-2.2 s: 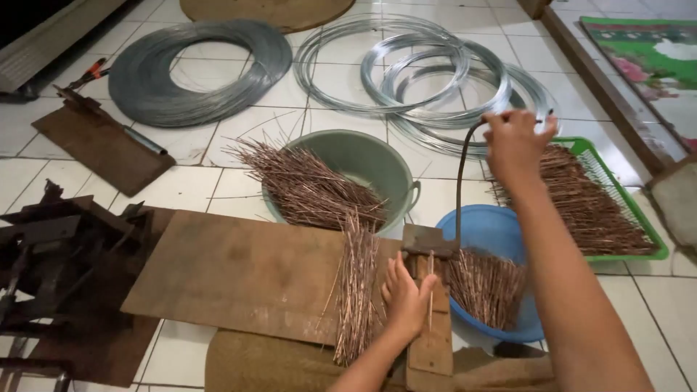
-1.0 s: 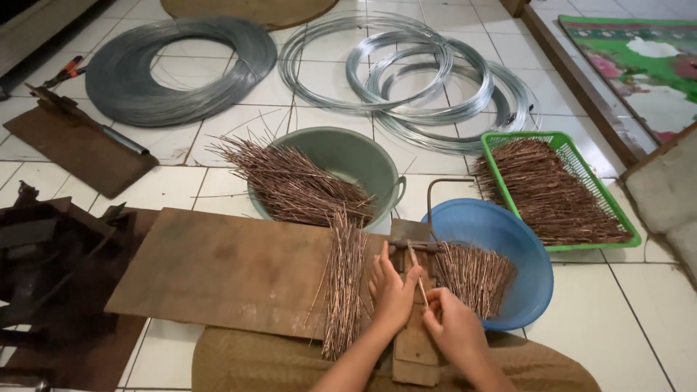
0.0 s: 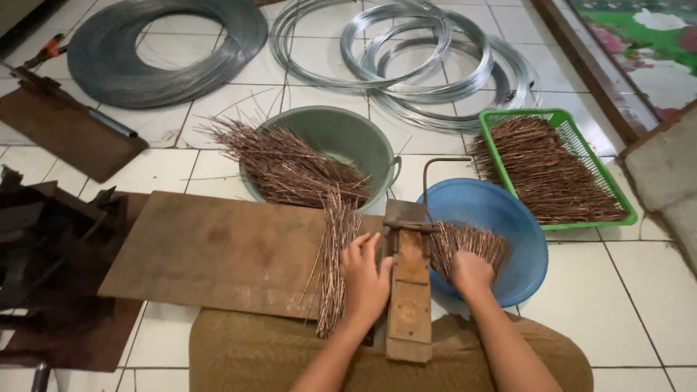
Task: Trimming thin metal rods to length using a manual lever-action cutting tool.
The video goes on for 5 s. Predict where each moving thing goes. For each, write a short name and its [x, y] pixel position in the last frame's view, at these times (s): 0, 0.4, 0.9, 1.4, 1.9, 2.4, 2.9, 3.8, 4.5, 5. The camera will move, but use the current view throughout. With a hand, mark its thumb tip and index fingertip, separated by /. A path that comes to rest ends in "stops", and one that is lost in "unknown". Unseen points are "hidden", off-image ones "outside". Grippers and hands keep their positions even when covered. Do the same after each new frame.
small bunch of thin copper-colored rods: hidden hidden [325, 247] [347, 272] [397, 297] [398, 301] [440, 236] [431, 232] [423, 144] [409, 169]
left hand: [390, 257]/[380, 235] [343, 264]/[328, 260] [328, 256]/[329, 256] [361, 258]/[372, 250] [400, 303]/[419, 295] [400, 310]/[422, 307] [434, 260]/[426, 197] [443, 235]/[450, 234] [431, 142]/[429, 132] [414, 163]/[415, 158]
right hand: [458, 268]/[459, 269] [451, 263]/[461, 261] [455, 244]/[455, 241] [443, 246]/[441, 238] [415, 269]/[407, 257] [406, 276]/[398, 262] [427, 254]/[425, 260] [420, 259]/[414, 253] [412, 185]/[406, 185] [407, 200]/[403, 202]

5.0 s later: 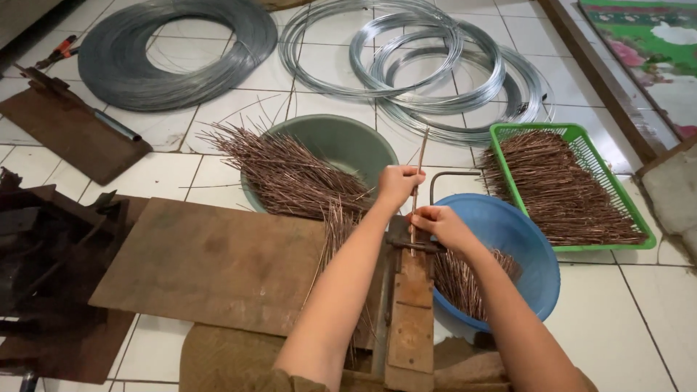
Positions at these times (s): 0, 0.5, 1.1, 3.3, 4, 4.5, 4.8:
bent metal lever of the rod cutter: [431, 189] [431, 189] [431, 189] [458, 335] [437, 180] [432, 191] [432, 191]
small bunch of thin copper-colored rods: [417, 185] [416, 225] [418, 228] [412, 294] [412, 272] stops
left hand: [422, 178]/[424, 173] [419, 211]/[420, 208] [422, 224]/[411, 209] [419, 259]/[395, 239] [416, 264]/[383, 242] [419, 262]/[383, 240] [423, 262]/[383, 239]
right hand: [413, 218]/[410, 220] [414, 194]/[416, 193] [416, 199]/[417, 195] outside [451, 158]/[448, 149] [450, 200]/[452, 208] [410, 315]/[430, 310]

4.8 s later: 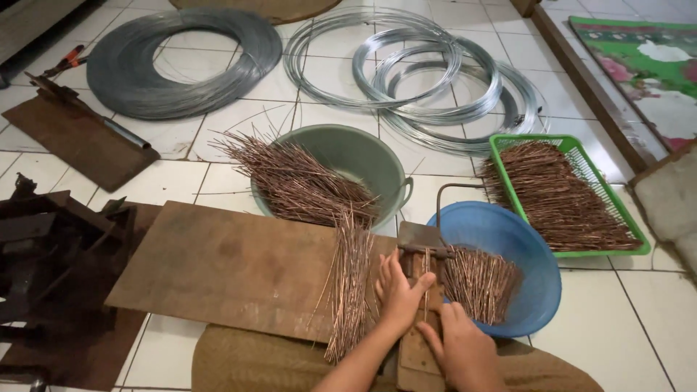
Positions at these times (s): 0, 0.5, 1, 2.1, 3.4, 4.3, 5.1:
small bunch of thin copper-colored rods: [426, 286] [425, 270] [417, 238] hidden hidden hidden hidden
small bunch of thin copper-colored rods: hidden hidden hidden hidden hidden [338, 243] [414, 234]
left hand: [434, 274]/[393, 251] [422, 266]/[393, 244] [418, 267]/[396, 245] [347, 279]/[340, 280] [347, 289]/[343, 286] [333, 251]/[346, 251] [421, 243]/[428, 237]
right hand: [421, 327]/[441, 322] [427, 290]/[426, 286] [423, 257]/[426, 251] [471, 294]/[480, 296] [467, 290]/[470, 285] [466, 290]/[467, 285] [472, 272]/[471, 270]

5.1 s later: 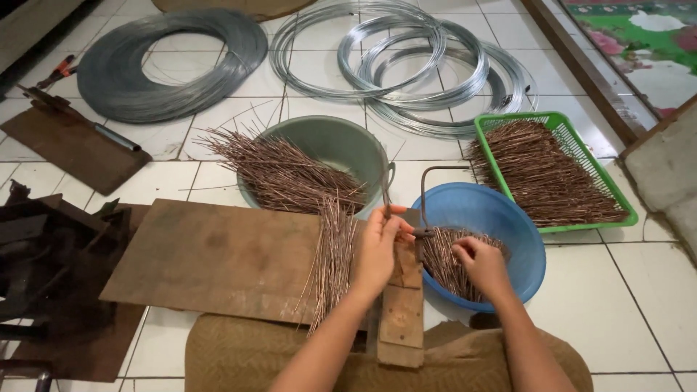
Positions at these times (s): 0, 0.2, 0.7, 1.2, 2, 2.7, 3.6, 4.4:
small bunch of thin copper-colored rods: [387, 209] [371, 223] [390, 217] [405, 231] [425, 178] [413, 174] [404, 220] [404, 221]
left hand: [393, 217]/[401, 212] [375, 214]/[377, 206] [401, 224]/[409, 216] [410, 227]/[416, 222] [433, 182]/[433, 172] [420, 169]/[416, 162] [412, 212]/[408, 206] [404, 258]/[374, 232]
right hand: [452, 247]/[452, 245] [444, 249]/[434, 242] [407, 269]/[400, 262] [418, 270]/[404, 271] [411, 220]/[411, 218] [405, 203]/[404, 203] [399, 192]/[400, 188] [420, 174]/[431, 171]

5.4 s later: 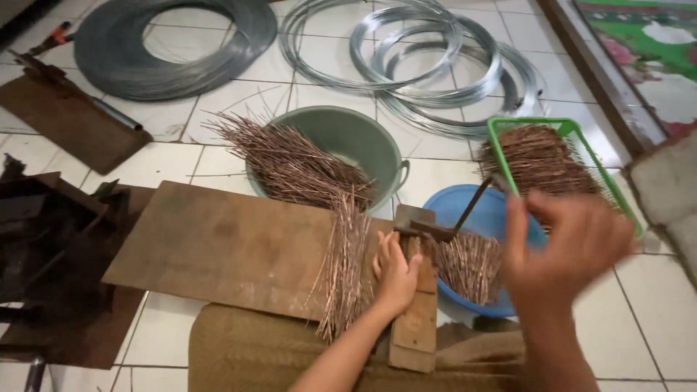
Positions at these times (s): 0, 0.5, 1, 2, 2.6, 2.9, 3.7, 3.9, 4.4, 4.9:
bent metal lever of the rod cutter: [475, 200] [486, 254] [496, 300] [437, 189] [443, 190] stops
small bunch of thin copper-colored rods: [418, 267] [419, 283] [420, 280] [419, 277] [425, 273] [431, 258] hidden hidden hidden hidden
left hand: [418, 255]/[394, 232] [425, 256]/[403, 238] [427, 252]/[398, 235] [426, 254]/[388, 229] [429, 255]/[421, 230] [428, 254]/[418, 227] [402, 250]/[397, 232] [357, 248]/[353, 233] [346, 267]/[337, 261] [332, 264]/[329, 268]

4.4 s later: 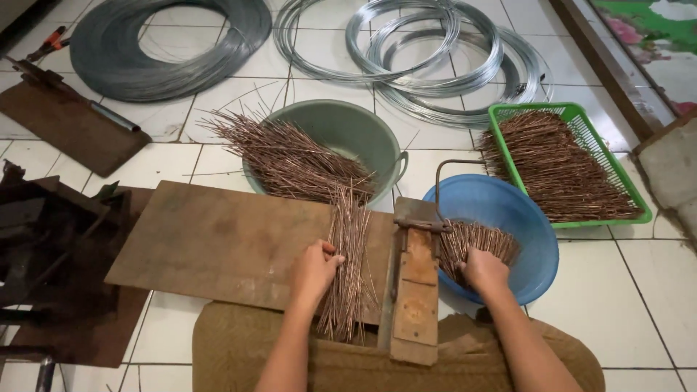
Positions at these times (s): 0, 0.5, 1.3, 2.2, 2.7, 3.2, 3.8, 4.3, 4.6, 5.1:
small bunch of thin copper-colored rods: hidden hidden [324, 258] [401, 216] [397, 218] [412, 216] [441, 233] [445, 220] [450, 223] [456, 155]
left hand: [342, 259]/[333, 254] [327, 257]/[325, 260] [312, 260]/[315, 254] [411, 244]/[422, 242] [399, 213]/[405, 206] [419, 217]/[423, 207] [449, 231]/[459, 216] [458, 228]/[459, 216] [459, 231]/[461, 224] [465, 161]/[463, 148]
right hand: [459, 266]/[469, 261] [456, 263]/[462, 262] [453, 264]/[459, 262] [453, 260]/[459, 263] [449, 251]/[439, 250] [434, 256]/[418, 256] [445, 275]/[433, 280] [424, 259]/[422, 253] [429, 257]/[426, 252] [430, 202]/[429, 198]

